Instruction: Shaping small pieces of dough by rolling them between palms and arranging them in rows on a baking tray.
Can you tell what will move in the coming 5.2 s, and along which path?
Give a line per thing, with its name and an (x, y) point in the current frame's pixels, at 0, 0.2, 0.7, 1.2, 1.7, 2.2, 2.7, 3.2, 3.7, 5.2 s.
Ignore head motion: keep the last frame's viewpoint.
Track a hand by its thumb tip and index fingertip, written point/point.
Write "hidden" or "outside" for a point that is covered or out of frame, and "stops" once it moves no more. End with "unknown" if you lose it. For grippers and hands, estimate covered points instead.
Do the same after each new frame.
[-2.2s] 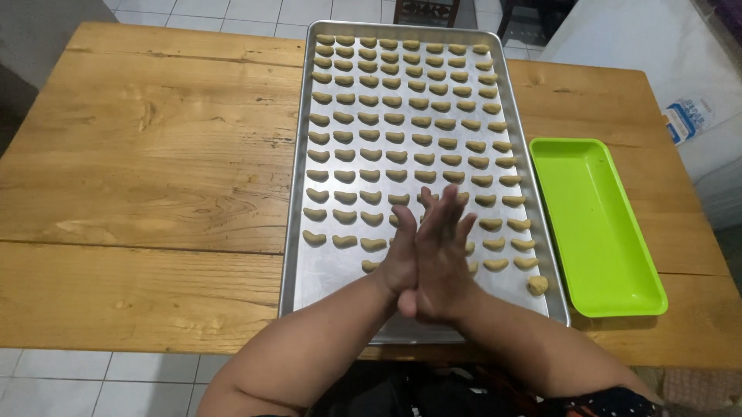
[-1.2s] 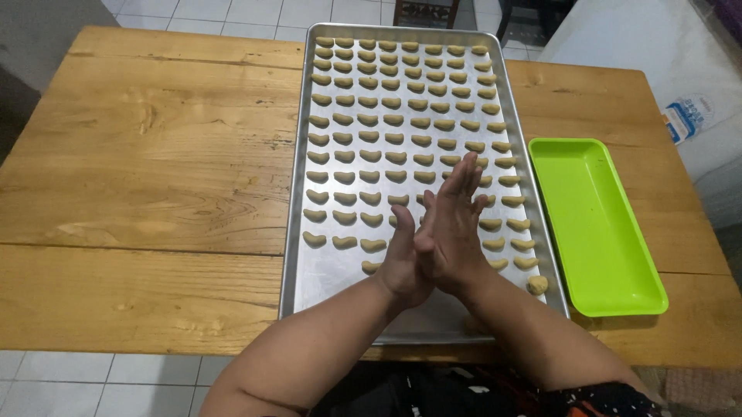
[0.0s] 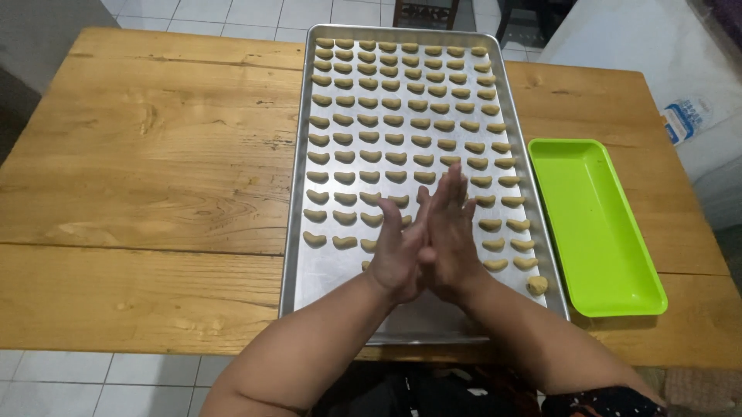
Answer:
left hand: (383, 201)/(459, 199) (404, 200)/(462, 179) (390, 226)/(452, 202) (385, 214)/(452, 196) (388, 206)/(455, 189) (381, 319)/(426, 194) (381, 209)/(453, 196) (387, 227)/(452, 201) (385, 227)/(447, 196) (369, 199)/(452, 185)
right hand: (424, 260)/(444, 178) (399, 318)/(421, 207) (391, 326)/(419, 216) (413, 287)/(436, 185) (421, 264)/(463, 169) (404, 282)/(447, 183) (390, 332)/(419, 209) (418, 287)/(450, 186) (423, 255)/(469, 165) (453, 260)/(450, 162)

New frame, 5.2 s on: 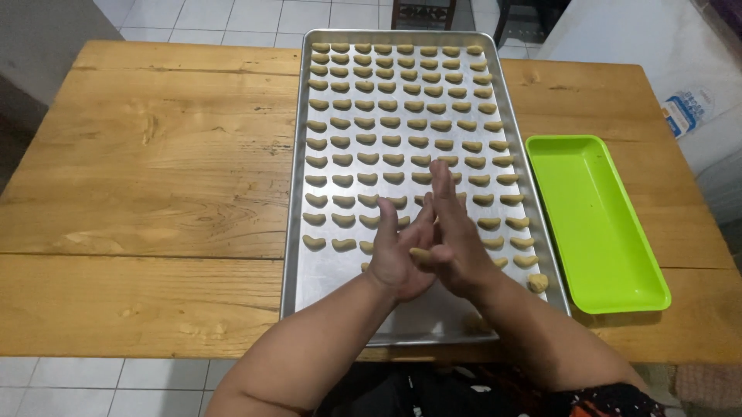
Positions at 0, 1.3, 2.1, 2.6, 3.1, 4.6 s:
small yellow dough piece: (420, 254) (396, 264) (343, 270) stops
left hand: (365, 201)/(448, 185) (324, 217)/(347, 197) (323, 272)/(334, 261) (325, 267)/(330, 275) (329, 276)/(335, 261) (405, 313)/(435, 194)
right hand: (446, 259)/(444, 162) (396, 276)/(399, 262) (362, 261)/(356, 254) (345, 273)/(348, 271) (371, 266)/(367, 255) (402, 253)/(437, 179)

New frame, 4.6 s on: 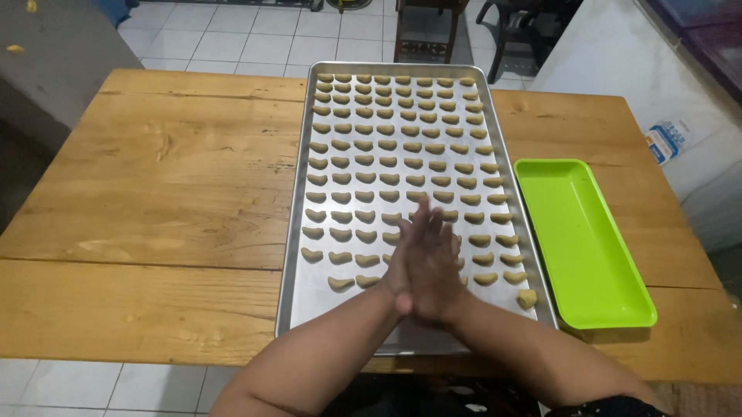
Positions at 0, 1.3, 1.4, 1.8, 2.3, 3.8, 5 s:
left hand: (391, 317)/(421, 208) (383, 224)/(459, 216) (389, 227)/(464, 213) (403, 242)/(473, 195) (376, 230)/(459, 204) (383, 285)/(454, 207) (386, 228)/(454, 222)
right hand: (392, 264)/(424, 196) (423, 269)/(459, 193) (408, 281)/(452, 194) (404, 245)/(457, 195) (381, 354)/(415, 242) (386, 316)/(437, 217) (378, 339)/(422, 234)

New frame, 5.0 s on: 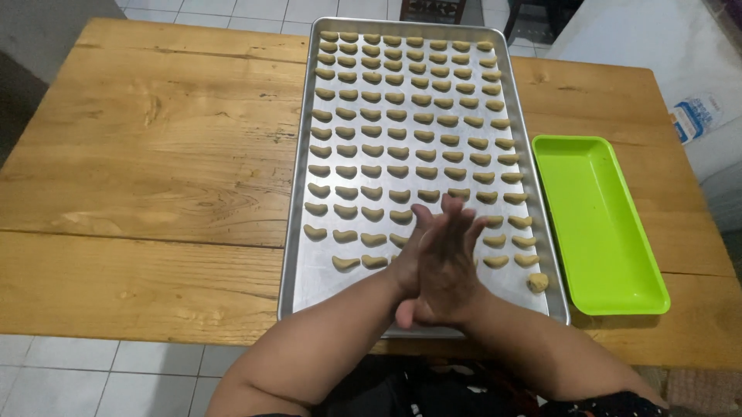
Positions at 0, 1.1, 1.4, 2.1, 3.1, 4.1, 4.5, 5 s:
left hand: (402, 210)/(473, 204) (392, 265)/(472, 186) (397, 246)/(470, 186) (405, 208)/(461, 188) (412, 228)/(452, 204) (404, 228)/(461, 201) (398, 226)/(462, 196) (404, 207)/(475, 179)
right hand: (388, 327)/(440, 218) (410, 301)/(459, 191) (438, 246)/(492, 166) (432, 278)/(463, 182) (394, 335)/(434, 217) (440, 256)/(488, 168) (430, 242)/(484, 164) (407, 330)/(438, 204)

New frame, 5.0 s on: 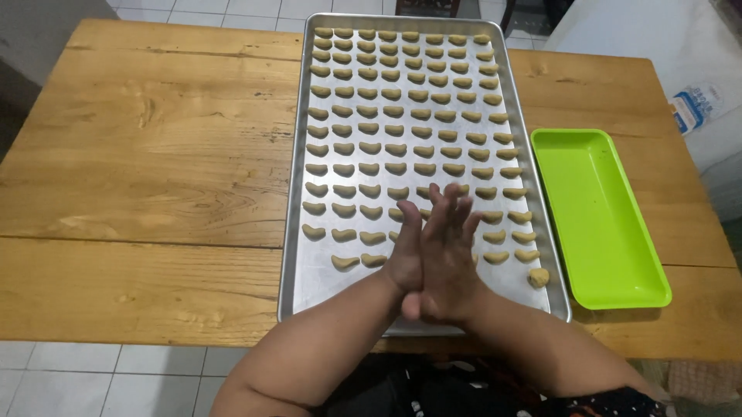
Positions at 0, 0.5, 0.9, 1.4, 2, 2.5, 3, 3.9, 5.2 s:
small yellow dough piece: hidden hidden hidden hidden (433, 247) (396, 246) (357, 244) (304, 257) (308, 260)
left hand: (401, 205)/(473, 175) (415, 211)/(478, 184) (384, 206)/(438, 177) (383, 190)/(456, 168) (377, 195)/(445, 184) (434, 226)/(420, 198) (269, 229)/(287, 198) (296, 269)/(299, 250) (342, 235)/(402, 229)
right hand: (407, 328)/(437, 201) (407, 324)/(445, 203) (418, 297)/(456, 188) (427, 244)/(473, 161) (428, 273)/(445, 231) (425, 279)/(422, 275) (364, 253)/(365, 238) (330, 256)/(329, 241) (354, 375)/(339, 266)

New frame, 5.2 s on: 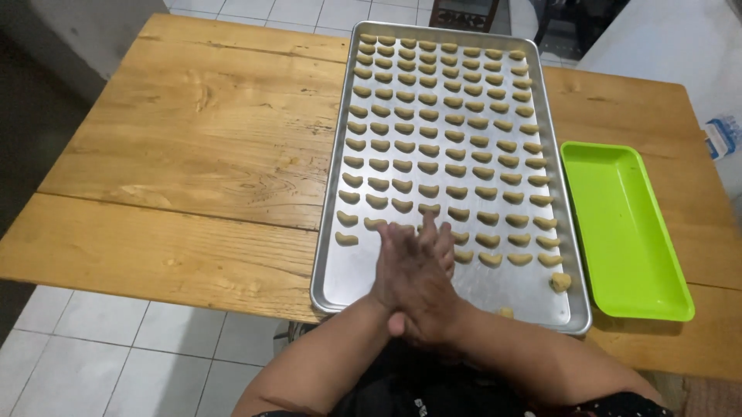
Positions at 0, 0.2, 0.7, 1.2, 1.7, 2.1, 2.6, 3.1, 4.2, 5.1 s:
small yellow dough piece: hidden hidden hidden hidden hidden hidden (415, 272) (413, 273) (367, 245) (376, 251)
left hand: (379, 218)/(437, 215) (372, 237)/(440, 212) (385, 235)/(446, 224) (381, 234)/(455, 212) (413, 254)/(456, 199) (396, 252)/(447, 202) (365, 230)/(448, 210) (363, 235)/(408, 215) (359, 247)/(356, 233) (363, 249)/(369, 247)
right hand: (388, 338)/(381, 239) (425, 253)/(439, 190) (388, 356)/(402, 246) (419, 302)/(437, 214) (400, 322)/(449, 218) (399, 348)/(427, 234) (410, 265)/(432, 190) (416, 281)/(412, 261) (375, 250)/(373, 243) (380, 252)/(378, 248)

